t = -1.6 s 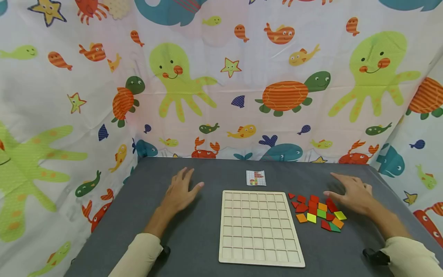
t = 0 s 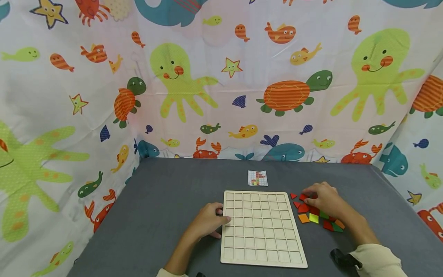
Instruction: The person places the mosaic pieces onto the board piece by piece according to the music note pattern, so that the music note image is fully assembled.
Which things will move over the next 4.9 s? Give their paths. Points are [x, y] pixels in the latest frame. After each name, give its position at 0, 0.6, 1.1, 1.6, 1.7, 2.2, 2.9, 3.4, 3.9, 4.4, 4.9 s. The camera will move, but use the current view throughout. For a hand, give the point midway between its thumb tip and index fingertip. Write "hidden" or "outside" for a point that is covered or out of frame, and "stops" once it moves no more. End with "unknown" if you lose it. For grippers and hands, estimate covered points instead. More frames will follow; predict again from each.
red square tile: [303, 197] [285, 195] [270, 195] [261, 194] [259, 195] [256, 197] stops
right hand: [302, 197] [285, 195] [271, 195] [262, 193] [261, 194] [257, 195] [258, 193] [264, 191] [277, 188] [288, 190] [292, 193]

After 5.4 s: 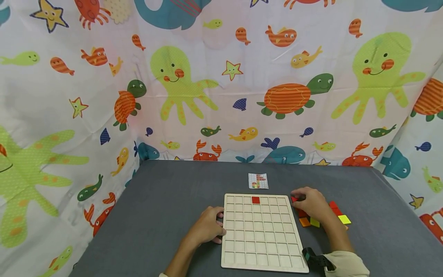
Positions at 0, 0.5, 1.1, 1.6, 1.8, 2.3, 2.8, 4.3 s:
red triangle tile: [294, 199] [295, 199] [289, 196] [279, 196] [274, 196] [266, 198] [264, 200] [263, 201]
right hand: [293, 198] [293, 199] [287, 197] [277, 196] [273, 196] [266, 198] [264, 199] [284, 195]

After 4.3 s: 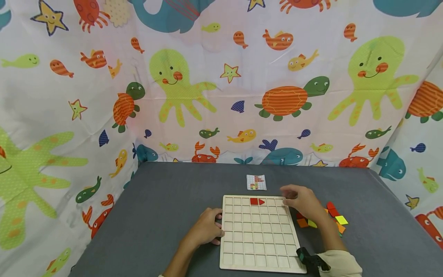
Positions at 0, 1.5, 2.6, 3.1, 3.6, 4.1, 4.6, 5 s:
red square tile: [315, 203] [315, 203] [314, 200] [297, 198] [279, 200] [267, 203] [258, 208] [257, 209]
right hand: [282, 195] [317, 200] [314, 200] [297, 198] [280, 200] [268, 202] [260, 207] [257, 209]

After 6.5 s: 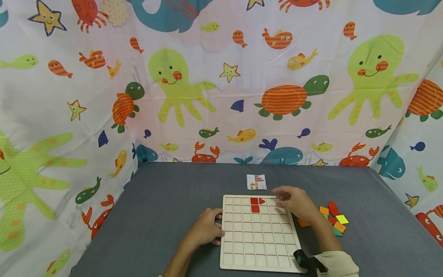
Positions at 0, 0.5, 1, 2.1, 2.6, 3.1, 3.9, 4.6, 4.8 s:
red square tile: [311, 207] [311, 207] [311, 207] [309, 206] [307, 204] [306, 203] [302, 201] [283, 202] [277, 203]
right hand: [275, 197] [293, 195] [306, 196] [308, 202] [306, 200] [306, 201] [302, 201] [283, 202] [278, 203]

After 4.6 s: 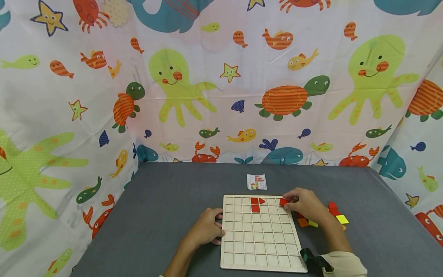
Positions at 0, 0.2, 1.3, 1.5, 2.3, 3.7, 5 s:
red square tile: [284, 202] [278, 203] [266, 208] stops
right hand: [284, 202] [278, 203] [266, 207] [265, 206] [269, 203] [296, 201] [298, 203]

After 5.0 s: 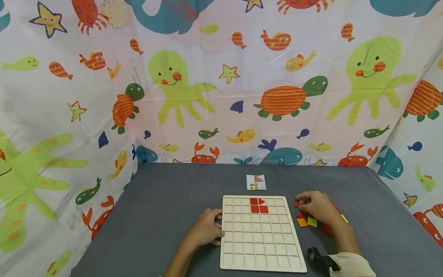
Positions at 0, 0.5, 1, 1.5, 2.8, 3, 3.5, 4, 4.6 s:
red triangle tile: [297, 205] [297, 203] [293, 202] [282, 203] [271, 209] stops
right hand: [297, 203] [295, 203] [291, 202] [280, 204] [270, 210] [270, 210] [279, 204] [298, 198] [310, 202]

